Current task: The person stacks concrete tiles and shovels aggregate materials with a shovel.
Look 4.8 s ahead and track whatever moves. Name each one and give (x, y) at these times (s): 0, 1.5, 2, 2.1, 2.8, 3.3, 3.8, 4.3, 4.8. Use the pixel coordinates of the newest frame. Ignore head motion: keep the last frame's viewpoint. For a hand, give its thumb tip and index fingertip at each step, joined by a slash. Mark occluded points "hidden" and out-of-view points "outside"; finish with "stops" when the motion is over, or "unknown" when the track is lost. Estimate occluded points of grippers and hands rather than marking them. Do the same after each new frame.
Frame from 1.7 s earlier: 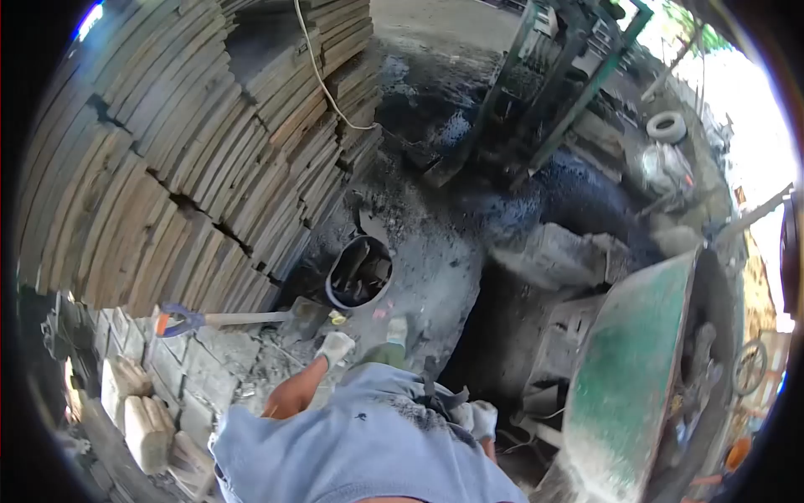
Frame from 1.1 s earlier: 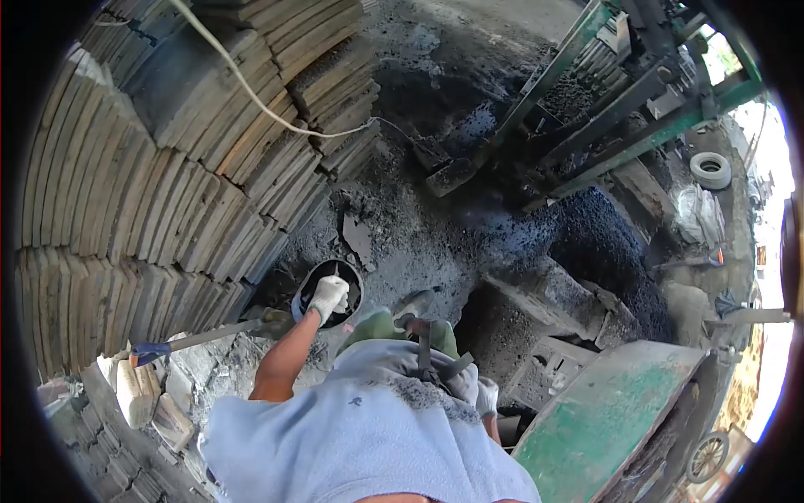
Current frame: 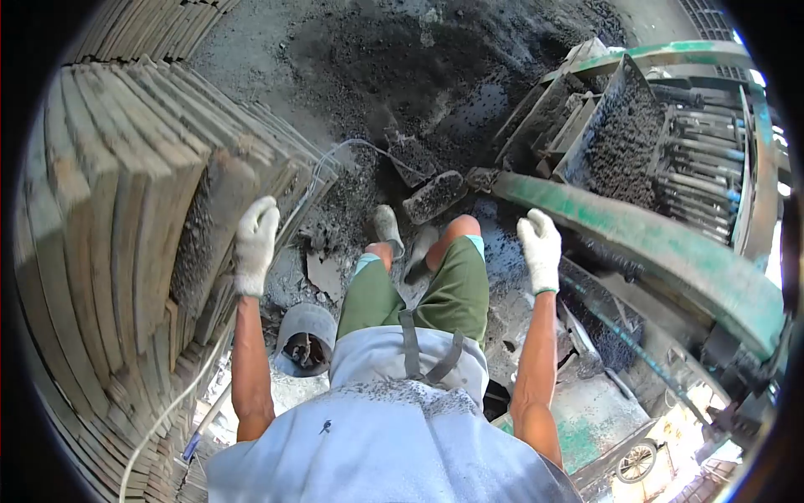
left hand: (274, 211)/(273, 203) (362, 40)/(362, 50) outside outside outside unknown
right hand: (521, 223)/(531, 213) outside outside outside unknown

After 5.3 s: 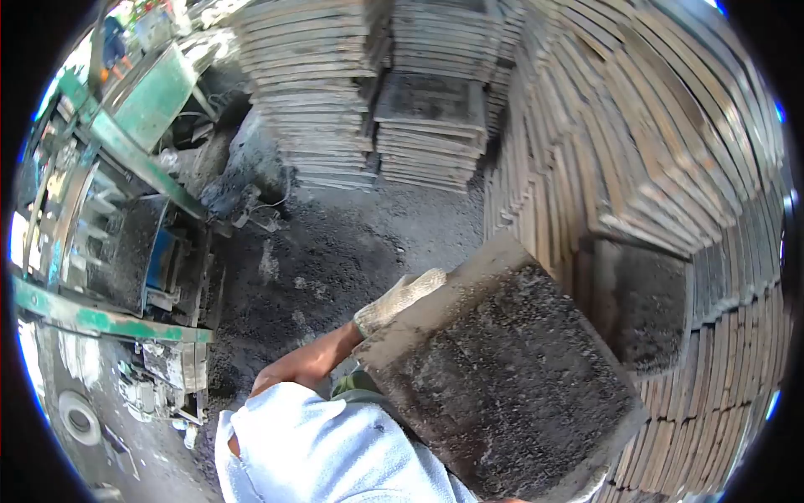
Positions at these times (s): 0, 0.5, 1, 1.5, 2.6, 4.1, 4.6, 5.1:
bundle of gray cement-crusted slabs: (505, 377) (482, 342) (485, 224) (521, 42) outside (480, 21) outside outside
left hand: (426, 284)/(442, 281) (372, 317)/(378, 310) (348, 354)/(320, 300) (495, 45)/(476, 7) (225, 16)/outside outside (250, 19)/(246, 8) (328, 241)/(324, 247)
right hand: (591, 415)/(599, 406) (606, 363)/(606, 347) (667, 280)/(665, 250) (657, 139)/(640, 115) (633, 118)/(620, 97) (633, 151)/(633, 140) (601, 157)/(618, 147) (408, 341)/(411, 345)

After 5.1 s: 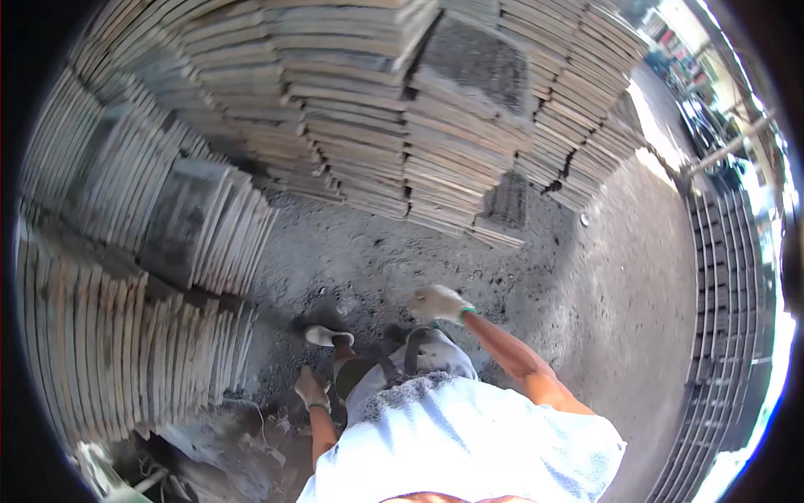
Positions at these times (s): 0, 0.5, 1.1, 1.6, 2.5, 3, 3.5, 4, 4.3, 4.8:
bundle of gray cement-crusted slabs: (472, 69) (472, 69) (472, 69) (481, 77) (508, 101) (503, 120) (489, 188) (481, 196) (483, 186) outside
left hand: (304, 367)/(311, 372) (352, 245)/(352, 253) (440, 138)/(437, 145) (454, 125)/(443, 134) (452, 112)/(441, 126) (431, 121)/(417, 131) (412, 233)/(393, 233) (443, 291)/(423, 293) (473, 296)/(434, 311) unknown
right hand: (422, 293)/(425, 291) (500, 246)/(493, 255) (559, 81)/(551, 85) (522, 46)/(514, 52) (577, 115)/(566, 121) (564, 106)/(551, 106) (547, 129)/(529, 135) (503, 106)/(483, 117) (495, 99)/(471, 108) outside

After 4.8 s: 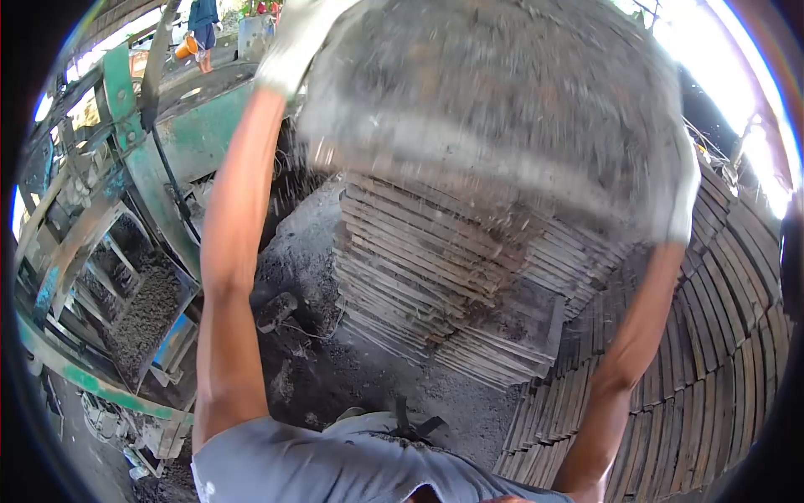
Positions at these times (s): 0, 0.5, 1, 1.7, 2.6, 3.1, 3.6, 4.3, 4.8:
bundle of gray cement-crusted slabs: (496, 101) (460, 93) (456, 88) (451, 89) (447, 87) (447, 86) (448, 91) (450, 91) hidden
left hand: outside (392, 50)/(388, 47) (336, 88)/(334, 80) (323, 80)/(325, 74) (337, 46)/(334, 51) (327, 49)/(329, 53) (334, 60)/(330, 62) (316, 133)/(311, 134) outside
right hand: (665, 146)/(663, 128) (581, 110)/(572, 110) (596, 133)/(595, 131) (596, 130)/(600, 129) (566, 117)/(559, 109) (582, 130)/(584, 121) (577, 112)/(583, 112) (563, 159)/(572, 141) (365, 433)/(368, 414)

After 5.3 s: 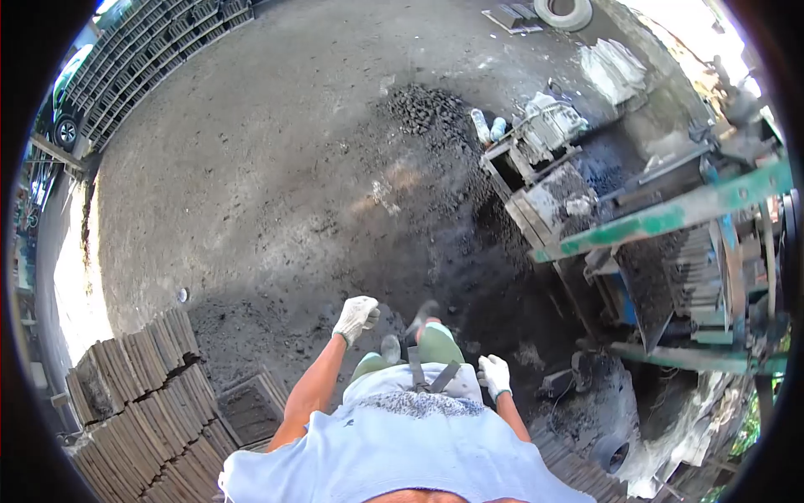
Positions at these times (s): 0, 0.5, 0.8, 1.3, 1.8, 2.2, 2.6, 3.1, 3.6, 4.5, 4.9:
left hand: (374, 302)/(376, 306) (317, 162)/(319, 174) (320, 140)/(320, 141) outside outside outside outside (534, 12)/(532, 13) (589, 47)/(588, 49) (652, 100)/(650, 98) (660, 123)/(658, 124)
right hand: (482, 358)/(484, 363) (450, 173)/(453, 181) (436, 90)/(443, 95) (418, 55)/(419, 61) (452, 2)/(453, 8) (455, 3)/(450, 5) (491, 14)/(487, 16) (544, 30)/(539, 30) (564, 53)/(561, 54) (668, 126)/(667, 129) (700, 165)/(705, 174)

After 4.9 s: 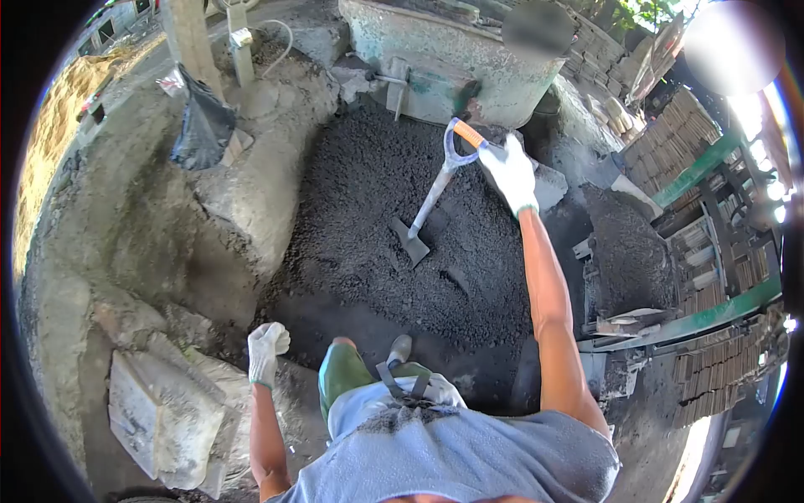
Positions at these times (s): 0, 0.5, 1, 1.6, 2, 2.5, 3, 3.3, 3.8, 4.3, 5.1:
shovel with blue and orange D-handle: (433, 196) (382, 221) (407, 240) (506, 300) (491, 318) (484, 343) (409, 328) (432, 345) (377, 339) (284, 320) (343, 337)
left hand: (280, 323)/(285, 327) (398, 186)/(404, 193) (465, 206)/(464, 204) (540, 257)/(537, 263) (509, 286)/(509, 288) (495, 301)/(493, 303) (408, 281)/(410, 280) (424, 296)/(424, 295) (365, 287)/(363, 284) (250, 271)/(251, 275) (281, 288)/(286, 289)
right hand: (484, 154)/(512, 138) (411, 214)/(422, 191) (435, 245)/(455, 226) (536, 288)/(538, 282) (514, 304)/(516, 299) (505, 331)/(506, 326) (431, 318)/(434, 310) (440, 336)/(443, 326) (392, 324)/(392, 315) (298, 310)/(298, 300) (349, 328)/(351, 325)

